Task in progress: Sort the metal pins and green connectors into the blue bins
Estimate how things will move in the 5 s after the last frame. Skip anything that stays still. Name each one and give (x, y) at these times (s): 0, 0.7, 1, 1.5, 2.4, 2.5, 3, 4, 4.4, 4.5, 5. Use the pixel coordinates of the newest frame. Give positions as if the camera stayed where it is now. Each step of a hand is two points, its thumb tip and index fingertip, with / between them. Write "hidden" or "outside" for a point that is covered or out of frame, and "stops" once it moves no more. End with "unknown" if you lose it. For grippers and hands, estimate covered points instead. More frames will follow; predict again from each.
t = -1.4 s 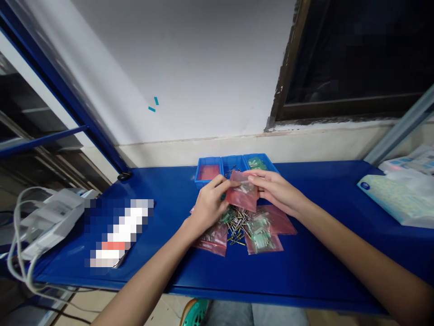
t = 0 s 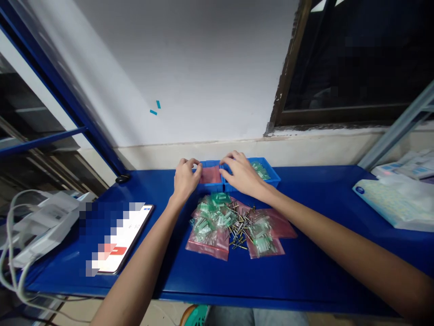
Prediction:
clear bag of green connectors: (261, 235) (261, 235) (263, 239) (260, 230) (252, 203) (250, 199) (241, 191) (251, 189) (250, 184) (252, 185) (255, 184)
left hand: (201, 164)/(201, 165) (236, 189)/(245, 177) (236, 190)/(246, 175) (237, 193)/(247, 180) (244, 199)/(247, 194) (241, 197)/(243, 193) (236, 191)/(237, 193) (241, 191)/(254, 181) (247, 189)/(245, 175) (249, 190)/(247, 175) (255, 191)/(254, 181)
right hand: (222, 170)/(220, 167) (261, 225)/(254, 218) (258, 241)/(255, 229) (256, 224)/(262, 220) (257, 195)/(257, 198) (255, 195)/(254, 195) (246, 200)/(244, 193) (260, 183)/(252, 177) (253, 190)/(253, 195) (253, 189)/(255, 197) (259, 187)/(257, 195)

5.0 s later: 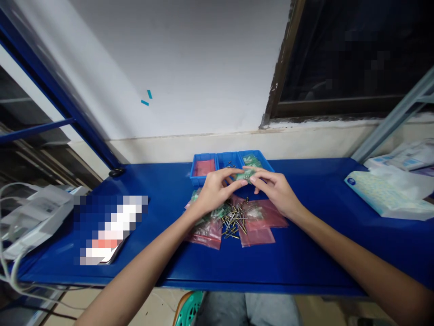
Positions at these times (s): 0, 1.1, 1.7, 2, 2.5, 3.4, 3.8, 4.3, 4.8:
clear bag of green connectors: (245, 176) (250, 162) (251, 164) (251, 164) (251, 164) (251, 164) (251, 164) (251, 164) hidden
clear bag of green connectors: hidden (213, 197) (213, 197) (215, 194) (213, 194) (235, 181) (235, 172) (231, 177) (234, 172)
left hand: (247, 183)/(246, 174) (214, 169)/(219, 165) (215, 182)/(220, 180) (216, 195)/(220, 186) (215, 186)/(217, 189) (237, 194)/(236, 176) (227, 181)/(236, 170) (232, 181)/(236, 173) (231, 181)/(229, 166)
right hand: (251, 179)/(249, 187) (256, 164)/(256, 157) (255, 168)/(254, 169) (233, 194)/(234, 198) (234, 191)/(233, 195) (232, 181)/(234, 182) (234, 182)/(237, 168) (236, 179)/(240, 182) (240, 175)/(244, 167)

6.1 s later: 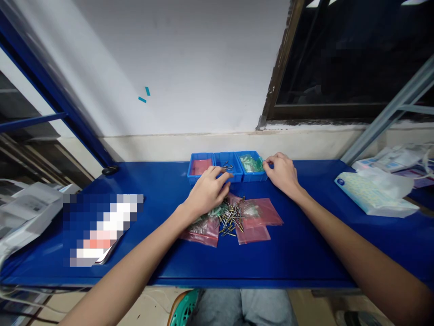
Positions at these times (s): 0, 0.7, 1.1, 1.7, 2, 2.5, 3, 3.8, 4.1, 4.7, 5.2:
metal pin: hidden hidden hidden hidden hidden hidden (234, 195) (231, 184) (232, 183) (231, 185) (233, 179)
left hand: (229, 182)/(234, 177) (222, 178)/(228, 173) (222, 179)/(226, 175) (224, 182)/(226, 181) (225, 184)/(227, 182) (225, 184)/(227, 183) (227, 188)/(229, 186) (226, 187)/(229, 184) (229, 188)/(232, 185) (227, 183)/(228, 182) (230, 183)/(233, 182)
right hand: (266, 162)/(265, 165) (260, 162)/(256, 159) (239, 187)/(234, 190) (239, 197)/(239, 197) (238, 197)/(237, 197) (238, 197)/(239, 199) (245, 197)/(239, 199) (244, 188)/(232, 186) (240, 186)/(230, 179) (234, 186)/(235, 193) (234, 180)/(237, 190)

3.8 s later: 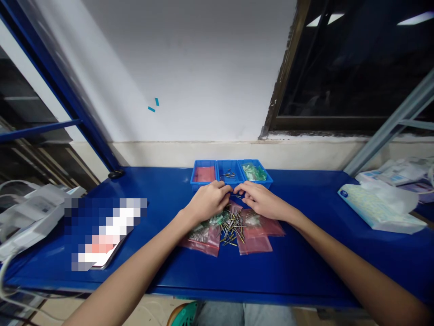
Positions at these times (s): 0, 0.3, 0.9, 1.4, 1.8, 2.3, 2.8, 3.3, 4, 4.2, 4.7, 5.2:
metal pin: (233, 192) (234, 191) (233, 193) (235, 188) (235, 187) (234, 190) (235, 187) (235, 190) (235, 187) (233, 179) (229, 174) hidden
left hand: (228, 195)/(231, 192) (231, 197)/(234, 193) (229, 191)/(230, 190) (232, 192)/(235, 190) (235, 192)/(240, 189) (231, 186)/(235, 176) (232, 189)/(235, 187) (233, 191)/(235, 192) (235, 189)/(236, 188) (229, 180)/(229, 173) (219, 181)/(224, 180) (226, 190)/(229, 189)
right hand: (246, 197)/(234, 194) (242, 195)/(232, 188) (236, 194)/(237, 201) (236, 189)/(238, 199) (234, 193)/(228, 189) (235, 193)/(235, 201) (237, 188)/(236, 191) (236, 193)/(236, 199) (235, 192)/(233, 193) (239, 182)/(236, 185) (240, 194)/(231, 195) (245, 196)/(236, 195)

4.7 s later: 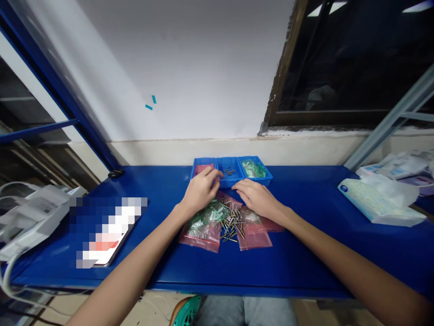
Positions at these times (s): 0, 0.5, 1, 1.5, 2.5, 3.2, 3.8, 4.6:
left hand: (219, 179)/(224, 177) (226, 188)/(229, 187) (227, 192)/(230, 191) (232, 193)/(230, 194) (230, 190)/(230, 190) (228, 188)/(233, 183) (234, 185)/(237, 186) (232, 183)/(235, 183)

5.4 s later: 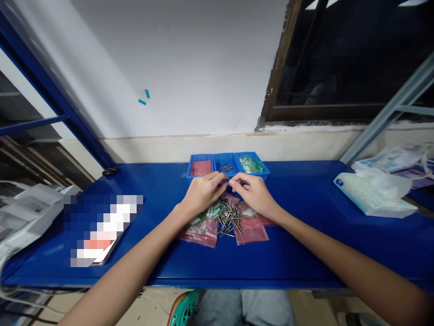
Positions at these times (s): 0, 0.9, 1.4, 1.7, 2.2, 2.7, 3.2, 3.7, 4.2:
metal pin: (229, 183) (237, 183) (228, 182) (228, 178) (230, 165) (226, 168) stops
left hand: (226, 183)/(227, 181) (226, 179)/(227, 178) (226, 184)/(225, 183) (225, 181)/(228, 180) (215, 172)/(214, 171) (217, 174)/(220, 174) (214, 174)/(219, 176) (211, 170)/(216, 167) (215, 191)/(221, 187)
right hand: (231, 181)/(230, 187) (229, 183)/(229, 186) (230, 182)/(229, 187) (232, 181)/(229, 181) (238, 165)/(235, 168) (245, 175)/(240, 174) (244, 176)/(237, 175) (241, 177)/(236, 177) (229, 193)/(228, 195)

